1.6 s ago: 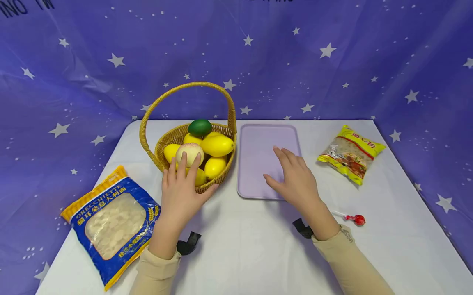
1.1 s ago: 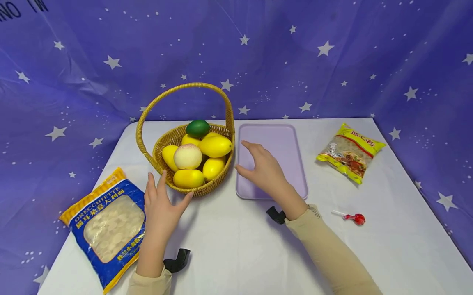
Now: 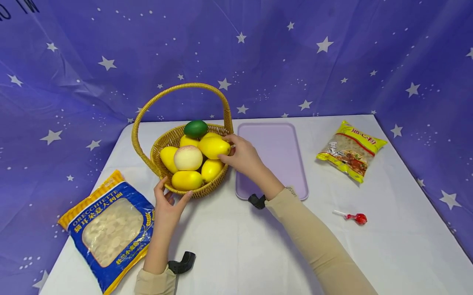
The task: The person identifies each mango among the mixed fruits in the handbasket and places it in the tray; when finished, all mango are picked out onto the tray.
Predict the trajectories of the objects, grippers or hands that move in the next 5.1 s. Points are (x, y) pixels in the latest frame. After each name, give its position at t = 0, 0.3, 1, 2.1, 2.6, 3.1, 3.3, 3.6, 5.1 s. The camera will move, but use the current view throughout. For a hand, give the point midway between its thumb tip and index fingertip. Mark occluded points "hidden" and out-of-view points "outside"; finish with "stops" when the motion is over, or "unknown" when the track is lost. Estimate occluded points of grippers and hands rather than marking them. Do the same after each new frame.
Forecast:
yellow mango: (214, 147) (220, 144) (257, 132) (248, 133) stops
right hand: (219, 147) (228, 146) (265, 137) (253, 138) (250, 133) (218, 150) (207, 161) (194, 174) (194, 172)

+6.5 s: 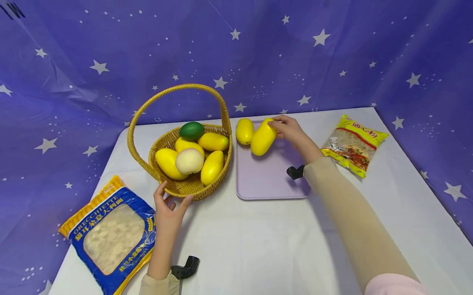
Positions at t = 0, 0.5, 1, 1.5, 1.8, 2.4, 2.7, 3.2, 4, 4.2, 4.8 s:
right hand: (268, 121) (269, 118) (269, 119) (258, 115) (241, 122) (213, 139) stops

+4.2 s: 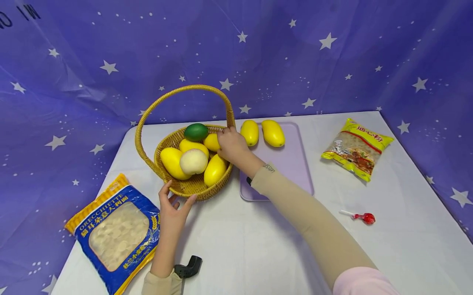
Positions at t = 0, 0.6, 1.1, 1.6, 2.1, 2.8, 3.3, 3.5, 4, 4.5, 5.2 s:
yellow mango: (214, 143) (213, 140) (223, 138) (254, 127) (289, 126) (293, 133) stops
right hand: (218, 143) (218, 141) (228, 139) (261, 130) (295, 130) (299, 134) (299, 133) (299, 132) (290, 123) (240, 139) (212, 163)

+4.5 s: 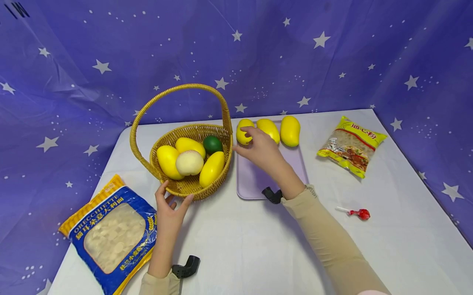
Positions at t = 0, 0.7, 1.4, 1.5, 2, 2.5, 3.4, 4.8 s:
yellow mango: (212, 169) (212, 169) (211, 172) (211, 172) (210, 172) (210, 166) (217, 152) (247, 165)
right hand: (235, 138) (208, 162) (203, 166) (203, 166) (202, 163) (202, 156) (210, 142) (243, 155)

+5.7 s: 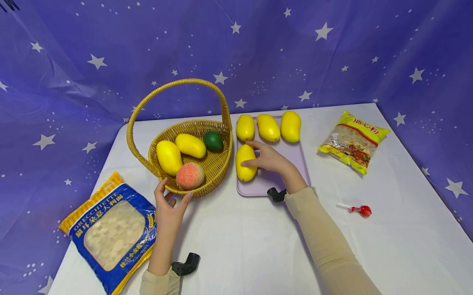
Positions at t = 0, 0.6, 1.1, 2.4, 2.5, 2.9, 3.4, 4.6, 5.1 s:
right hand: (243, 152) (244, 152) (246, 151) (251, 143) (247, 142) (221, 142) (196, 149) stops

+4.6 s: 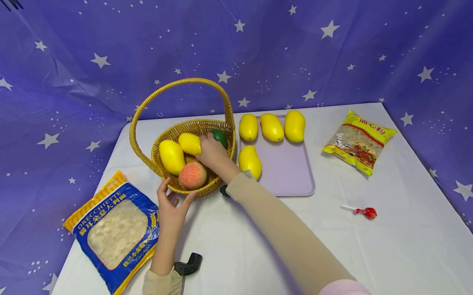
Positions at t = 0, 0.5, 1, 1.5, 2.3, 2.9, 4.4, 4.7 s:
yellow mango: (191, 144) (190, 144) (191, 145) (193, 146) (201, 139) (214, 136) (276, 156) (276, 158)
right hand: (197, 147) (197, 147) (197, 148) (198, 148) (208, 140) (221, 139) (284, 162) (283, 164)

